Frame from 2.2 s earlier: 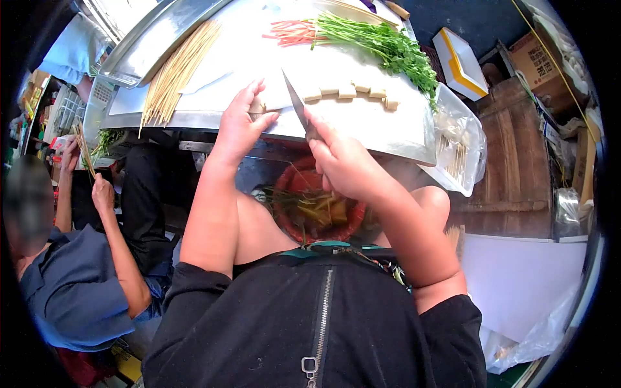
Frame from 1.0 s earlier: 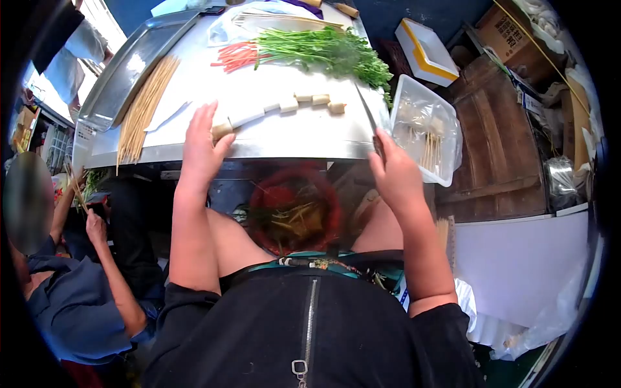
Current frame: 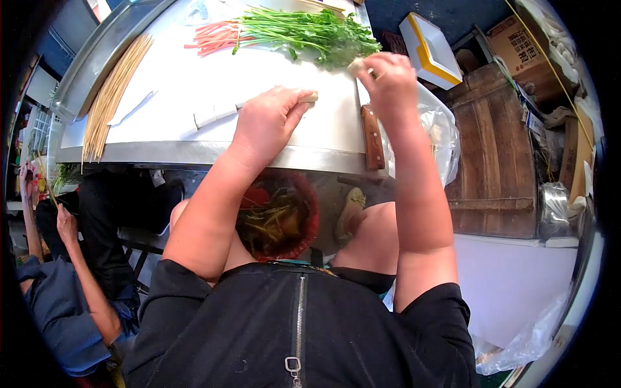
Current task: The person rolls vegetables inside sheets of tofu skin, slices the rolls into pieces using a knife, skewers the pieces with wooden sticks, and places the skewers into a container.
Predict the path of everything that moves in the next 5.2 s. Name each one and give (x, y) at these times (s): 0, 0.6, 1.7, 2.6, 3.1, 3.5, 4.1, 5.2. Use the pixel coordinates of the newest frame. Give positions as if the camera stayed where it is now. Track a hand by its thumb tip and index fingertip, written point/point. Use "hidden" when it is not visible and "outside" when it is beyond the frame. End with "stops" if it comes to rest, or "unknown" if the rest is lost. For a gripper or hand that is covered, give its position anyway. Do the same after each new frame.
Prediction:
tofu skin roll piece: (357, 66) (331, 129) (326, 156) (324, 151) (331, 143) (316, 143) (321, 128) (315, 117)
left hand: (304, 106)/(308, 93) (322, 133)/(324, 123) (320, 157)/(322, 147) (321, 159)/(320, 142) (329, 143)/(321, 136) (320, 150)/(316, 136) (318, 134)/(313, 126) (307, 128)/(314, 107)
right hand: (355, 73)/(361, 69) (348, 137)/(344, 124) (340, 156)/(337, 124) (340, 154)/(338, 151) (339, 145)/(343, 135) (333, 148)/(333, 144) (329, 133)/(332, 130) (326, 123)/(320, 107)

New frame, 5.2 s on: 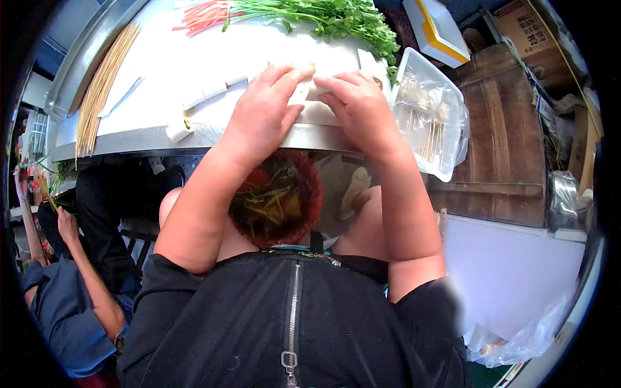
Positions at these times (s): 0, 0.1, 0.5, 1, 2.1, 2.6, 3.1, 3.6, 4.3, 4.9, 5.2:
wooden skewer: hidden hidden hidden hidden (332, 159) (328, 162) (338, 164) (376, 151) (364, 191) stops
tofu skin roll piece: (312, 91) (318, 102) (353, 166) (327, 126) (314, 118) (315, 120) (329, 130) (355, 84) (349, 81) stops
tofu skin roll piece: (305, 68) (305, 68) (305, 68) (305, 68) (305, 68) (305, 68) (305, 68) (310, 55) (318, 38) (309, 108) (317, 123)
left hand: (303, 104)/(310, 79) (304, 107)/(319, 85) (343, 176)/(351, 163) (320, 130)/(326, 116) (310, 125)/(307, 113) (311, 126)/(308, 114) (324, 134)/(322, 123) (349, 89)/(350, 77) (285, 78)/(288, 72) (303, 115)/(302, 99) (302, 132)/(301, 118)
right hand: (324, 97)/(317, 80) (325, 106)/(321, 91) (453, 170)/(445, 153) (417, 253)/(418, 254) (352, 216)/(351, 193) (346, 218)/(343, 195) (350, 210)/(349, 185) (392, 130)/(398, 115) (324, 38)/(328, 32) (323, 113)/(321, 101) (316, 129)/(313, 105)

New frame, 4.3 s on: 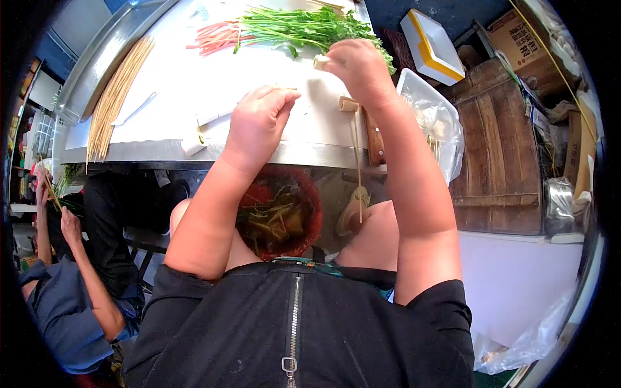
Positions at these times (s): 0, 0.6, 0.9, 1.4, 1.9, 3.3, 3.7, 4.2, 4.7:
wooden skewer: (358, 160) (358, 160) (358, 160) (358, 160) (358, 160) (358, 160) (358, 149) (355, 175) (357, 173)
tofu skin roll piece: (348, 104) (348, 104) (348, 104) (348, 104) (348, 104) (348, 104) (348, 104) (346, 168) (344, 162)
tofu skin roll piece: (321, 63) (313, 128) (320, 142) (313, 132) (310, 147) (313, 106) (321, 115) stops
left hand: (292, 101)/(295, 95) (307, 134)/(307, 120) (306, 149)/(305, 137) (311, 135)/(308, 125) (306, 152)/(300, 140) (311, 120)/(315, 111) (322, 122)/(319, 106) (320, 113)/(318, 101) (322, 112)/(321, 101)
right hand: (327, 63)/(331, 58) (325, 132)/(324, 122) (319, 147)/(317, 125) (326, 132)/(319, 123) (321, 152)/(325, 143) (315, 121)/(312, 99) (358, 174)/(364, 154) (372, 232)/(373, 211) (375, 229)/(374, 207)

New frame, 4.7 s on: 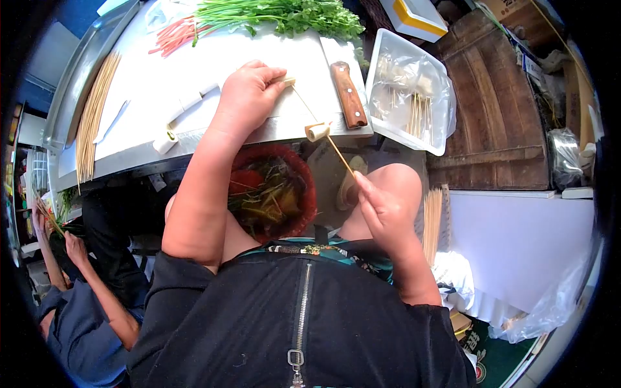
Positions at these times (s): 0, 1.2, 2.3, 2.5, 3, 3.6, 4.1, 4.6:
wooden skewer: (330, 140) (301, 136) stops
tofu skin roll piece: (317, 131) hidden hidden hidden hidden hidden (301, 77) (301, 77)
tofu skin roll piece: (288, 82) hidden hidden hidden hidden hidden (297, 69) (297, 69)
tofu skin roll piece: hidden (245, 65) (253, 68) (256, 72) (259, 68) (264, 104) (270, 121) (268, 113)
left hand: (284, 84)/(283, 73) (212, 67)/(211, 44) (227, 72)/(226, 52) (225, 71)/(223, 48) (229, 76)/(227, 53) (259, 112)/(254, 104) (262, 125)/(257, 117) (262, 120)/(261, 109)
right hand: (364, 198)/(357, 174) (250, 69)/(247, 54) (271, 67)/(257, 51) (261, 67)/(256, 63) (264, 67)/(263, 58) (272, 111)/(262, 94) (276, 124)/(271, 109) (276, 116)/(277, 109)

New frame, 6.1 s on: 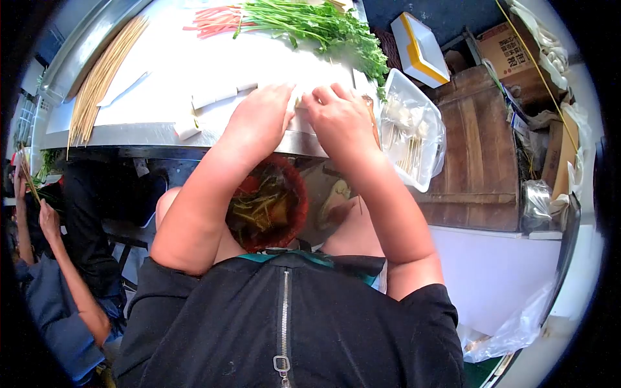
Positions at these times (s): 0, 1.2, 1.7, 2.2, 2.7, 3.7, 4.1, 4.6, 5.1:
wooden skewer: (360, 204) (358, 143) (343, 175) (343, 167) (338, 146) (347, 150) stops
tofu skin roll piece: hidden (341, 120) (330, 164) (329, 157) (316, 121) (332, 101) stops
tofu skin roll piece: hidden (338, 111) (326, 156) (324, 149) (313, 111) hidden hidden (331, 91) (331, 91)
tofu skin roll piece: (298, 101) (312, 106) (312, 105) (312, 105) (309, 102) hidden hidden (328, 83) (328, 83)
tofu skin roll piece: hidden hidden hidden hidden hidden (286, 67) (287, 74) (292, 40) (281, 105)
left hand: (291, 108)/(294, 87) (313, 110)/(311, 101) (313, 107)/(306, 98) (313, 108)/(310, 98) (307, 102)/(311, 93) (245, 64)/(253, 44) (252, 66)/(258, 42) (254, 68)/(259, 44) (284, 104)/(284, 94)
right hand: (319, 113)/(310, 102) (364, 177)/(366, 159) (361, 221)/(358, 202) (360, 213)/(357, 194) (349, 176)/(345, 160) (290, 59)/(293, 55) (286, 67)/(290, 66) (290, 38)/(301, 36) (302, 121)/(292, 112)

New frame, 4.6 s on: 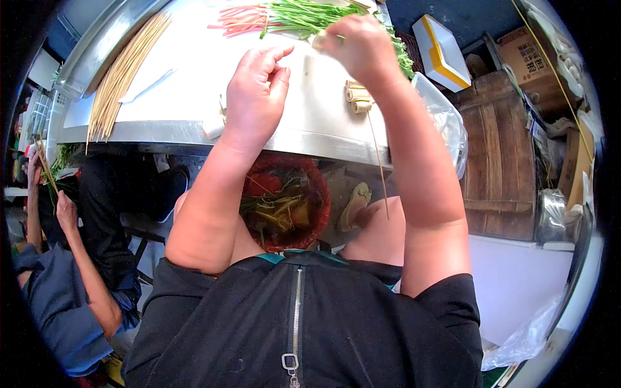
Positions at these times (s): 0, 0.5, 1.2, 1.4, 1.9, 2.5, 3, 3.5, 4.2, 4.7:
tofu skin roll piece: (321, 42) (312, 108) (320, 139) (316, 137) (319, 129) (314, 130) (315, 112) (315, 96) (315, 76) (345, 104)
left hand: (286, 69)/(291, 46) (314, 107)/(314, 97) (311, 140)/(307, 132) (311, 140)/(306, 133) (313, 136)/(306, 127) (312, 139)/(308, 127) (312, 121)/(312, 107) (308, 107)/(312, 85) (306, 128)/(314, 103) (341, 118)/(342, 108)
right hand: (321, 40)/(331, 38) (332, 124)/(323, 115) (326, 140)/(322, 114) (327, 140)/(326, 129) (323, 134)/(324, 126) (322, 134)/(322, 127) (328, 119)/(327, 111) (329, 103)/(327, 92) (319, 75)/(322, 65) (351, 112)/(343, 90)

